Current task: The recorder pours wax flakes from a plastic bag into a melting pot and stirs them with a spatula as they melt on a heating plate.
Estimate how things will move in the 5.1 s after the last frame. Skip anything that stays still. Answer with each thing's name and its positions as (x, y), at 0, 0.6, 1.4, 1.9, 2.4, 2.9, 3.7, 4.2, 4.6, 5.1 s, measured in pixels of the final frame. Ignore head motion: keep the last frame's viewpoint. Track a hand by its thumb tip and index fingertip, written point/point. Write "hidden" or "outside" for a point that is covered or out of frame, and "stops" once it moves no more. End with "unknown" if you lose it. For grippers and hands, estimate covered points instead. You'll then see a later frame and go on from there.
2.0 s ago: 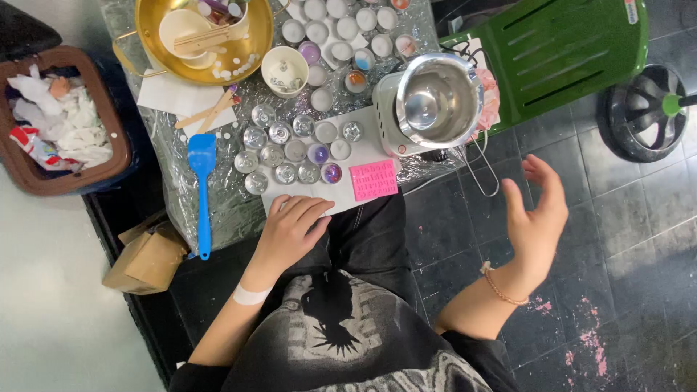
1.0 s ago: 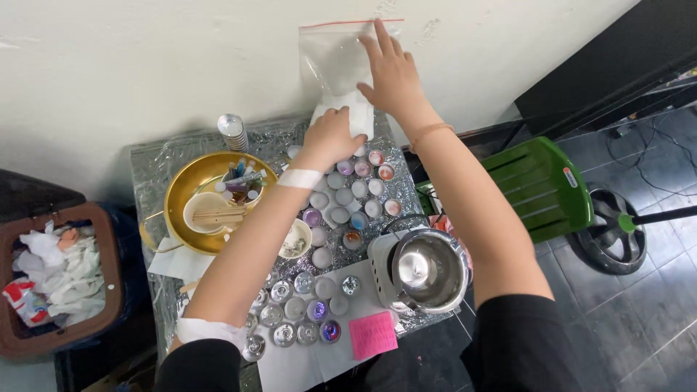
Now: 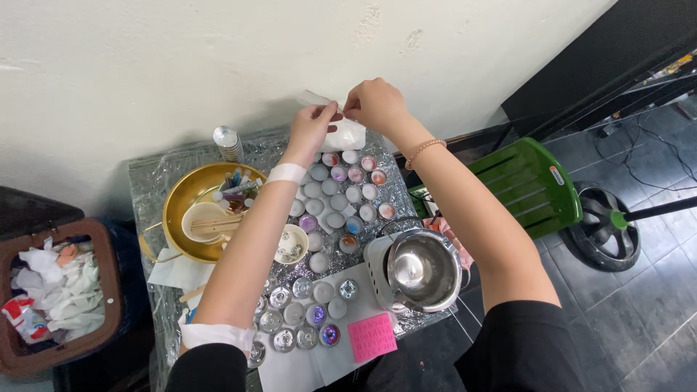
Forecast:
clear zip bag of white wax flakes: (345, 130) (347, 126) (352, 112) (354, 172) (355, 230) (371, 238) (367, 223) (379, 227) (381, 229) (385, 229)
left hand: (334, 103)/(338, 110) (335, 97)/(329, 106) (333, 84)/(337, 94) (302, 205)/(295, 189) (301, 289)/(320, 241) (308, 247)/(300, 211) (326, 212)/(310, 183) (342, 213)/(331, 191) (346, 215)/(334, 191) (350, 210)/(337, 188)
right hand: (351, 114)/(349, 112) (344, 82)/(353, 82) unknown

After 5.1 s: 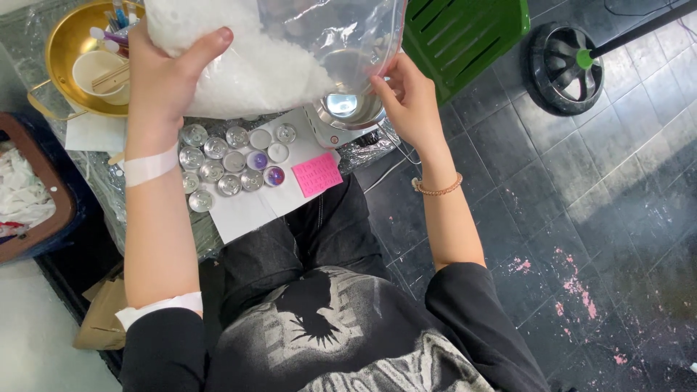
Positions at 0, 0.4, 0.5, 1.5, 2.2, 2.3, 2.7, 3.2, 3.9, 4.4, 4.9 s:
clear zip bag of white wax flakes: (272, 57) (274, 53) (274, 54) (279, 58) (275, 59) (272, 60) (269, 61) (265, 60) (263, 61) (259, 64) (250, 65)
left hand: (226, 38)/(208, 11) (232, 30)/outside (234, 30)/(215, 3) (241, 32)/(212, 1) (234, 30)/outside (232, 30)/outside (227, 31)/(204, 7) (219, 28)/(197, 5) (219, 33)/(201, 12) (206, 39)/(188, 18) (199, 50)/(184, 29)
right hand: (374, 78)/(379, 72) (376, 74)/(380, 67) (376, 74)/(379, 66) (373, 79)/(375, 68) (372, 81)/(372, 66) (371, 81)/(370, 65) (369, 80)/(370, 68) (367, 76)/(369, 68) (367, 77)/(369, 70) (366, 72)/(370, 67) (362, 55)/(371, 46)

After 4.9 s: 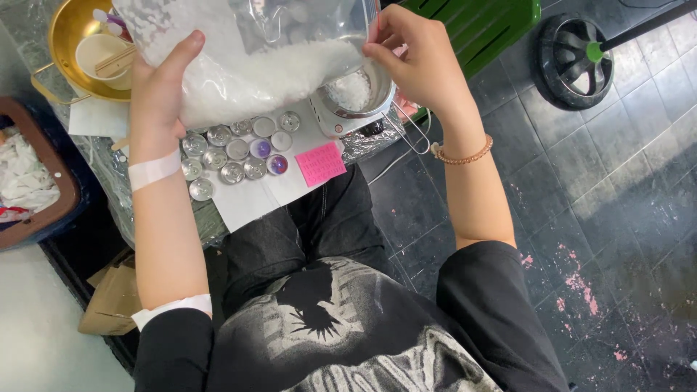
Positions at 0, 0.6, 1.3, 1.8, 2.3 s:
clear zip bag of white wax flakes: (251, 57) (248, 64) (258, 75) (258, 81) (258, 69)
left hand: (197, 40)/(182, 17) (195, 51)/(197, 42) (210, 73)/(236, 68) (218, 89)/(256, 81) (214, 99)/(241, 74)
right hand: (366, 48)/(376, 39) (364, 35)/(370, 25) (349, 37)/(349, 20) (288, 23)/(293, 8) outside

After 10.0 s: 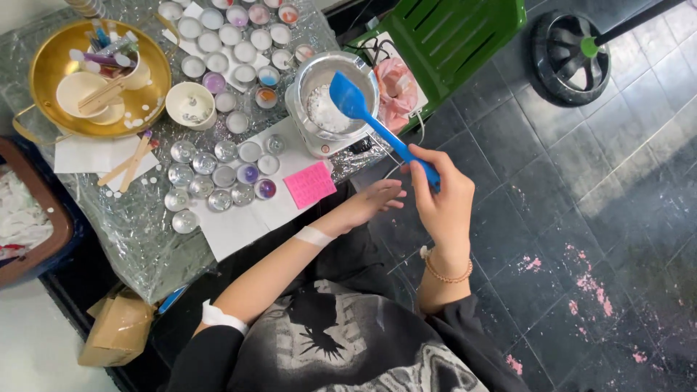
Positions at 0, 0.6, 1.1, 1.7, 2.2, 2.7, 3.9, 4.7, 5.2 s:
blue silicone spatula: (379, 127) (392, 117) (390, 136) (361, 119) (379, 113) (375, 121) (380, 125) (382, 140) (390, 127)
steel melting pot with wire handle: (337, 96) (344, 107) (343, 105) (338, 107) (341, 111) (339, 112) (343, 113) (341, 114) (347, 118)
left hand: (394, 189)/(401, 186) (368, 189)/(382, 193) (321, 179)/(340, 177) (330, 185)/(341, 178) (301, 172)/(339, 181) (305, 175)/(341, 180) (316, 178)/(347, 179) (316, 179)/(343, 186) (322, 182)/(348, 190)
right hand: (412, 164)/(412, 151) (417, 113)/(414, 111) (411, 141)/(403, 142) (384, 117)/(379, 122) (404, 114)/(395, 120) (400, 113)/(389, 119) (418, 98)/(400, 114) (402, 136)/(405, 140) (408, 124)/(407, 124)

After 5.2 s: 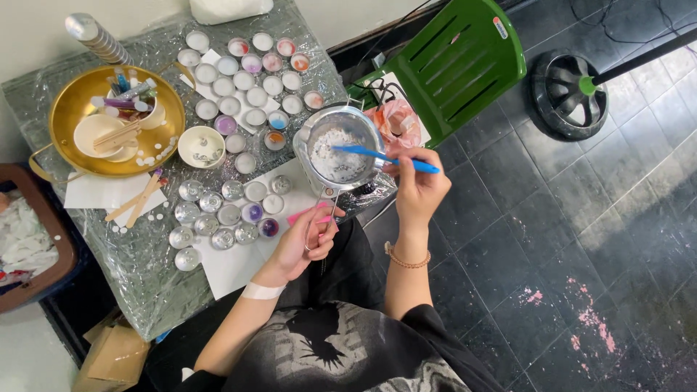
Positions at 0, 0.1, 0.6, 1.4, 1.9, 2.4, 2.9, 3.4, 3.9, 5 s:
blue silicone spatula: (383, 157) (362, 156) (367, 165) (373, 152) (375, 165) (369, 163) (362, 150) (371, 151) (365, 135) (380, 169)
right hand: (400, 155)/(399, 155) (389, 156)/(388, 156) (383, 157)/(382, 166) (385, 144)/(382, 153) (388, 145)/(383, 155) (386, 146)/(383, 157) (390, 149)/(384, 156) (376, 133)/(388, 137) (362, 130)/(375, 131) (395, 164)/(395, 171)

